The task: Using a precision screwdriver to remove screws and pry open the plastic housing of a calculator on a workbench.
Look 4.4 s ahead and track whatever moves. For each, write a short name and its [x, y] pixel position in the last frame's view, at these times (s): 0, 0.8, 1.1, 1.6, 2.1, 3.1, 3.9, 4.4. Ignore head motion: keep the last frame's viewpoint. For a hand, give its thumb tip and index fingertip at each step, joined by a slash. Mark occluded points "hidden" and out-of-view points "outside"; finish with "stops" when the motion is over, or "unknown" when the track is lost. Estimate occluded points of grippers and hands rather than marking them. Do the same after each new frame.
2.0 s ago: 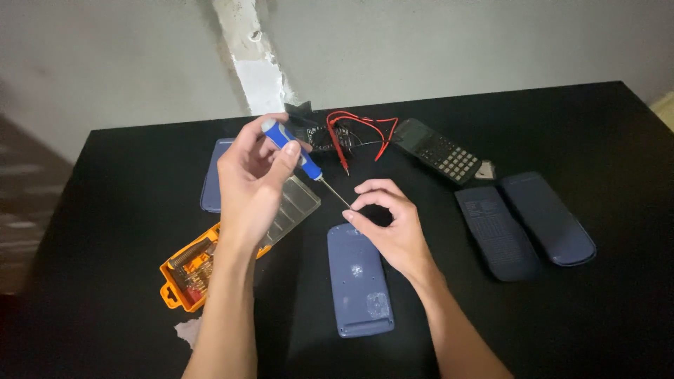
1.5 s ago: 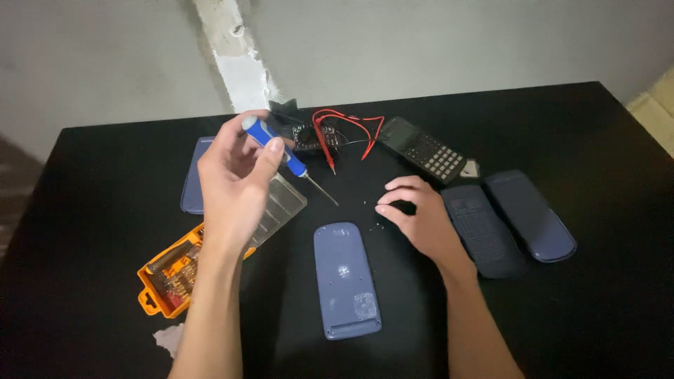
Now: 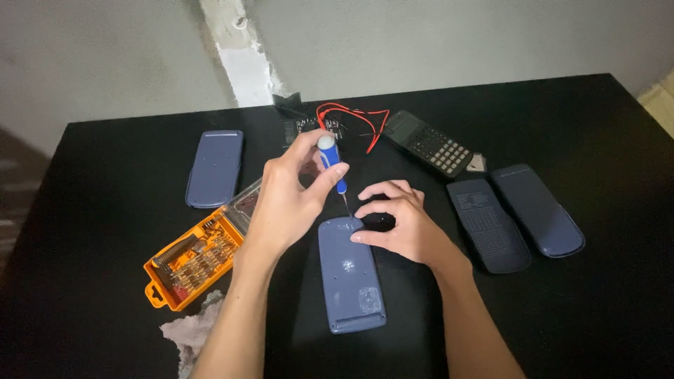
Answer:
blue and grey precision screwdriver: [335, 168] [356, 170] stops
left hand: [344, 167]/[335, 135] [375, 182]/[359, 148] [377, 184]/[354, 153] [370, 192]/[370, 160] [368, 188]/[376, 148] [356, 176]/[371, 141] [374, 180]/[375, 152] [379, 178]/[372, 161]
right hand: [355, 239]/[356, 221] [377, 174]/[348, 176] [354, 189]/[343, 167] [361, 184]/[339, 181] [361, 182]/[337, 182] [360, 194]/[351, 202] [362, 195]/[348, 175] [367, 190]/[353, 162]

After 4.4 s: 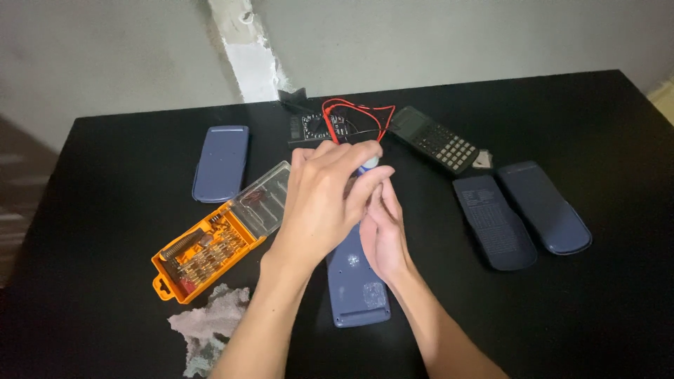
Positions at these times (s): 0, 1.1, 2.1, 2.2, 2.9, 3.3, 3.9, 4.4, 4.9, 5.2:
left hand: [388, 172]/[381, 155] [381, 171]/[383, 139] [371, 167]/[386, 145] [375, 166]/[382, 149] [368, 169]/[385, 146] [376, 168]/[384, 135] [371, 171]/[386, 152] [366, 169]/[393, 149] [374, 173]/[381, 160] [368, 173]/[389, 148]
right hand: [374, 186]/[361, 158] [358, 199]/[357, 183] [374, 185]/[360, 184] [377, 186]/[360, 181] [375, 185]/[361, 184] [363, 198]/[362, 187] [361, 198]/[364, 189] [372, 185]/[358, 190] stops

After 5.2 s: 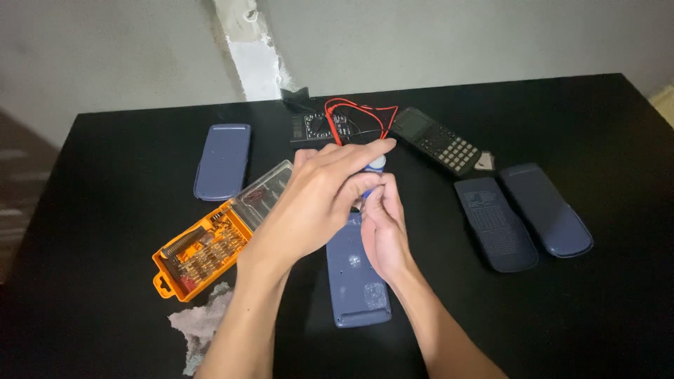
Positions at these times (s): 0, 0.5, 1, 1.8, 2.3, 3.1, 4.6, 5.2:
blue and grey precision screwdriver: [372, 173] [375, 172] [368, 186] [367, 186] [364, 169] stops
left hand: [372, 173]/[393, 148] [380, 172]/[383, 169] [367, 171]/[389, 154] [369, 168]/[387, 160] [383, 174]/[382, 156] [384, 175]/[381, 158] [386, 181]/[387, 161] [381, 173]/[385, 167]
right hand: [377, 185]/[364, 192] [377, 186]/[364, 188] [373, 186]/[359, 190] [372, 187]/[355, 185] [374, 187]/[358, 170] [371, 189]/[363, 160] [367, 192]/[360, 165] [372, 189]/[357, 177]

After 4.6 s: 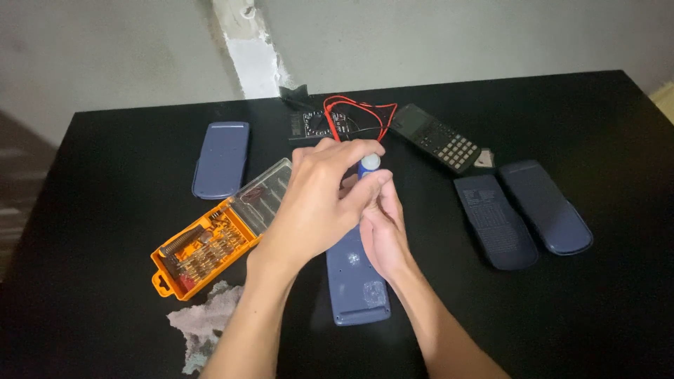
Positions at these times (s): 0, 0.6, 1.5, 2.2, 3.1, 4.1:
right hand: [365, 190]/[359, 163] [371, 187]/[356, 174] [374, 185]/[357, 162] [371, 188]/[363, 153] [371, 191]/[360, 168] [372, 189]/[358, 178]

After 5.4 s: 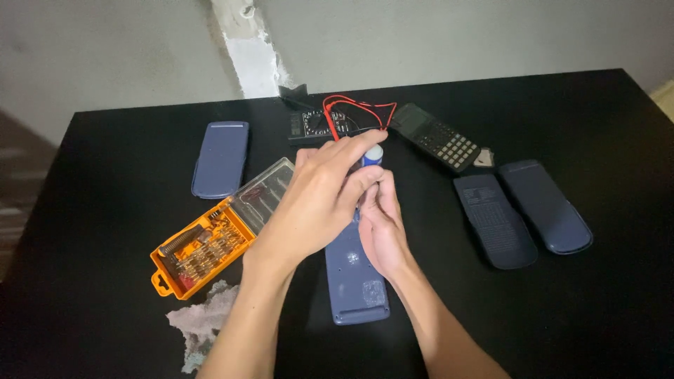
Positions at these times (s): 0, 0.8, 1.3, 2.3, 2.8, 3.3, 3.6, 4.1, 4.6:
left hand: [372, 168]/[386, 138] [376, 165]/[382, 154] [372, 164]/[384, 153] [380, 168]/[378, 150] [375, 175]/[389, 147] [385, 176]/[376, 154] [374, 174]/[389, 144] [378, 173]/[384, 150] [384, 175]/[385, 150]
right hand: [373, 185]/[358, 181] [375, 184]/[358, 182] [378, 183]/[363, 187] [374, 183]/[356, 179] [375, 183]/[354, 179] [370, 188]/[353, 171] [374, 182]/[360, 186] [373, 184]/[356, 173] [376, 184]/[361, 158]

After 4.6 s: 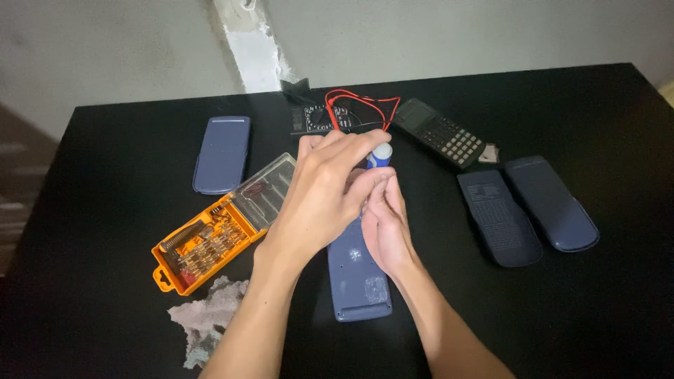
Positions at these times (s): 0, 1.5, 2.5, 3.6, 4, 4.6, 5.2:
blue and grey precision screwdriver: [377, 162] [378, 163] [377, 161] [349, 159] [351, 159] stops
left hand: [388, 171]/[389, 144] [387, 170]/[391, 145] [387, 170]/[390, 141] [350, 148]/[350, 125] [352, 148]/[352, 124] stops
right hand: [380, 180]/[364, 154] [380, 182]/[367, 150] [379, 181]/[360, 160] [376, 198]/[358, 201] stops

